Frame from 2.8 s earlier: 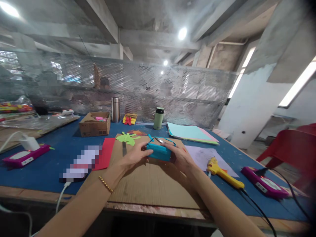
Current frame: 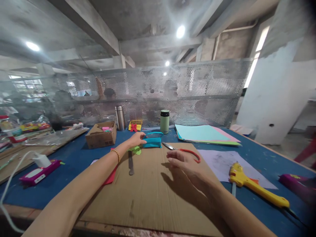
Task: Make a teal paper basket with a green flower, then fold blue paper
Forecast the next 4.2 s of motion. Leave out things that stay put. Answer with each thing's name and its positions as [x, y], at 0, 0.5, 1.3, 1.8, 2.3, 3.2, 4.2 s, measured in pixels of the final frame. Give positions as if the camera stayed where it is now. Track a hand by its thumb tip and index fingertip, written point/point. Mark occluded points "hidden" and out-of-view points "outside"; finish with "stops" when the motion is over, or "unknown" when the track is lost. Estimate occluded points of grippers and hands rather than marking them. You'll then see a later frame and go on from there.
green paper flower cutout: [135, 149] [135, 149] [132, 145] [126, 137] [138, 151] [161, 180] [159, 182]
left hand: [146, 143]/[147, 139] [145, 143]/[145, 131] [131, 143]/[130, 140] [126, 133]/[124, 132] [136, 147]/[133, 152] [166, 215]/[163, 186] [162, 218]/[160, 189]
right hand: [169, 160]/[166, 157] [167, 160]/[167, 157] [164, 163]/[165, 167] [163, 165]/[164, 167] [161, 164]/[163, 171] [168, 179]/[166, 185] [169, 145]/[169, 150]

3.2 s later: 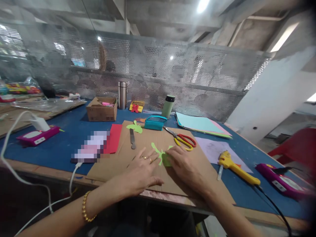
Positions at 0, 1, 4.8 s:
left hand: [165, 182]/[163, 160] [161, 184]/[161, 163] [158, 178]/[158, 165]
right hand: [169, 156]/[167, 160] [175, 127]/[173, 132] unknown

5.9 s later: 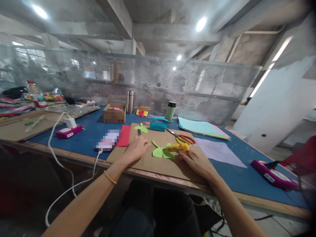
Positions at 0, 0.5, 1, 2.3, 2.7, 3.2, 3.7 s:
left hand: [151, 146]/[151, 150] [155, 143]/[153, 146] [157, 146]/[160, 148] [158, 147]/[158, 151] [158, 147]/[158, 151] [157, 147]/[158, 150] [153, 142]/[160, 142]

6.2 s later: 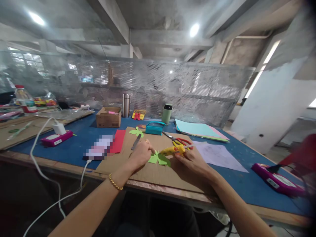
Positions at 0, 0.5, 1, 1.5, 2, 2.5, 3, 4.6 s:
yellow hot glue gun: [175, 150] [176, 150] [176, 151] [176, 149] [176, 149] [176, 150] [176, 150] [188, 140]
left hand: [148, 151]/[155, 154] [149, 152]/[157, 154] [149, 153]/[158, 155] [148, 153]/[157, 155] [148, 153]/[157, 154] [149, 153]/[157, 155] [149, 153]/[157, 155] [158, 146]/[159, 147]
right hand: [175, 154]/[172, 150] [175, 154]/[174, 155] [175, 154]/[174, 151] [175, 154]/[173, 155] [175, 154]/[174, 156] [176, 155]/[173, 156] [176, 154]/[172, 151] [187, 141]/[187, 153]

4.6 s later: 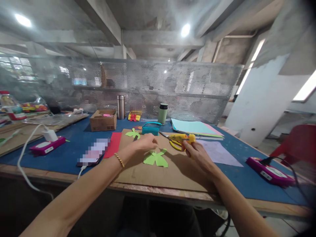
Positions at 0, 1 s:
yellow hot glue gun: [184, 139] [191, 136]
left hand: [155, 147]/[157, 148] [161, 153]/[163, 152]
right hand: [183, 140]/[184, 152] [189, 137]/[192, 151]

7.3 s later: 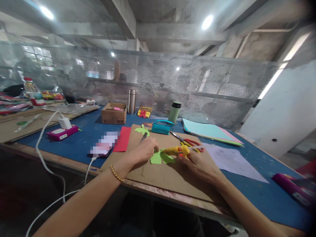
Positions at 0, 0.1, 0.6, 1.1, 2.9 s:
left hand: [151, 149]/[158, 153] [151, 149]/[158, 153] [151, 149]/[158, 153] [152, 148]/[158, 151] [153, 159]/[152, 162]

